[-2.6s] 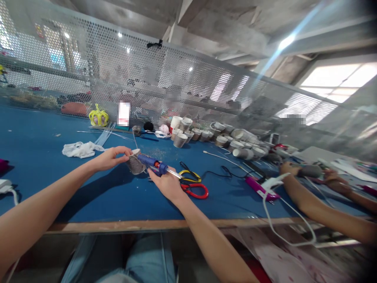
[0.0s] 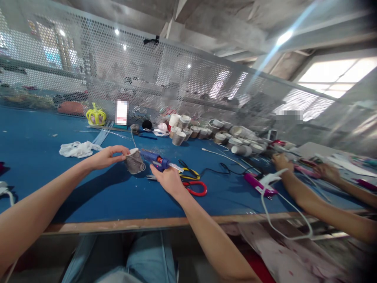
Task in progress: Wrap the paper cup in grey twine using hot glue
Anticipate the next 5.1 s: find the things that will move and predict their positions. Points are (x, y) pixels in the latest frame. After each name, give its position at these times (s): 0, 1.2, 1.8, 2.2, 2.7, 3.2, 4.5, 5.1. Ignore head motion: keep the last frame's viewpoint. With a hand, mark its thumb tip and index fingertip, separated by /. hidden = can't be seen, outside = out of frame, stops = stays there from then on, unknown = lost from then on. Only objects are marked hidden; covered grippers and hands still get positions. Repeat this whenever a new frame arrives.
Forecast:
blue hot glue gun: (156, 160) (151, 163) (156, 160) (159, 155) (168, 145) (167, 156) stops
grey twine: (134, 141) (134, 141) (134, 141) (134, 141) (134, 141) (134, 141) (137, 167) (142, 159)
right hand: (152, 165)/(152, 166) (149, 168)/(149, 170) (152, 166)/(152, 168) (155, 161)/(156, 168) (166, 146)/(167, 155) (138, 163)/(144, 160) (135, 167)/(140, 167) (143, 159)/(146, 162)

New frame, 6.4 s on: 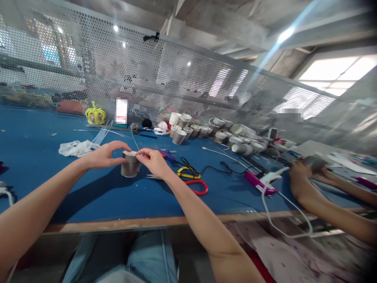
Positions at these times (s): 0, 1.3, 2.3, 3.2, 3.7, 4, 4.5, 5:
grey twine: (137, 154) (135, 156) (135, 155) (133, 165) (135, 165) (134, 166) (134, 176) (134, 176)
left hand: (126, 159)/(130, 153) (130, 161)/(129, 159) (129, 159)/(128, 160) stops
right hand: (137, 156)/(135, 158) (136, 157)/(136, 160) (137, 159)/(134, 159) (134, 169)/(136, 171) (135, 174)/(137, 177) (133, 173)/(139, 181) (156, 149)/(154, 153) (164, 158)/(165, 157)

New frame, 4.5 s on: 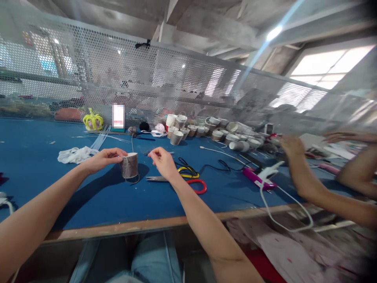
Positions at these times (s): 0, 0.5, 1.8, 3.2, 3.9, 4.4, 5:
blue hot glue gun: (172, 159) (161, 155) (149, 155) (148, 156) (148, 156) (150, 154) (165, 148)
right hand: (153, 152)/(152, 155) (163, 160)/(163, 159) (145, 163)/(148, 172) (146, 162)/(151, 172) (146, 162)/(152, 172) (147, 161)/(150, 170) (160, 148)/(164, 156)

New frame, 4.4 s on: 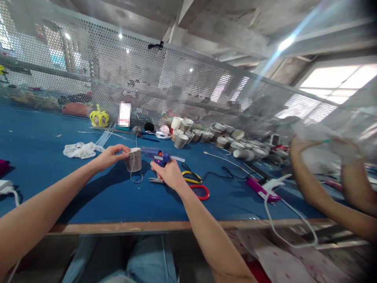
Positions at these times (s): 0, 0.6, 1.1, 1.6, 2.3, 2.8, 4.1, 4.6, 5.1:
twine-wrapped paper cup: (134, 160) (133, 159) (133, 162) (134, 164) (134, 166) (133, 165) (132, 166) (132, 164) (129, 168)
blue hot glue gun: (157, 156) (171, 151) (175, 160) stops
red and yellow scissors: (190, 185) (190, 185) (190, 185) (190, 185) (190, 185) (190, 185) (190, 185) (190, 185) (182, 183)
grey twine: (137, 178) (137, 178) (137, 178) (145, 162) (143, 157) (142, 157) (139, 157) (148, 155) (150, 160)
right hand: (152, 162)/(154, 171) (164, 150)/(168, 158) (145, 157)/(150, 161) (144, 157)/(148, 160) (144, 158)/(141, 156) (144, 158)/(140, 157) (140, 159)/(137, 158) (151, 158)/(150, 151) (189, 184)/(181, 175)

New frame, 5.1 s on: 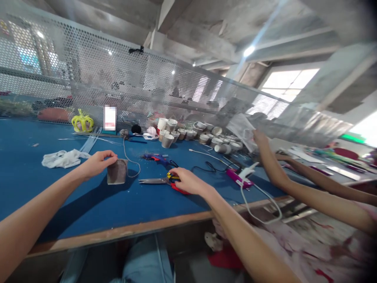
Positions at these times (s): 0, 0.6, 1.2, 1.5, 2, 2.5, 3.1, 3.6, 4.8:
twine-wrapped paper cup: (117, 172) (117, 173) (117, 172) (117, 172) (117, 173) (117, 172) (118, 172) (122, 164) (108, 150)
blue hot glue gun: (160, 159) (157, 158) (161, 149) stops
red and yellow scissors: (170, 181) (170, 181) (170, 181) (170, 181) (170, 182) (171, 175) (152, 166) (138, 159) (143, 169)
grey twine: (137, 165) (137, 165) (137, 165) (137, 165) (137, 165) (137, 165) (137, 165) (137, 165) (117, 141)
left hand: (117, 157)/(115, 162) (118, 158)/(116, 164) (118, 157)/(116, 164) (118, 157)/(115, 164) (117, 158)/(116, 164) (118, 158)/(116, 163) (121, 158)/(119, 162) (128, 171)/(121, 154) (117, 150)/(110, 143)
right hand: (176, 181)/(169, 174) (161, 162)/(167, 160) (164, 152)/(167, 151) (164, 163)/(165, 165) (177, 189)/(167, 175) (168, 183)/(165, 174) (140, 171)/(144, 161) (128, 163)/(129, 154) (133, 176)/(137, 165)

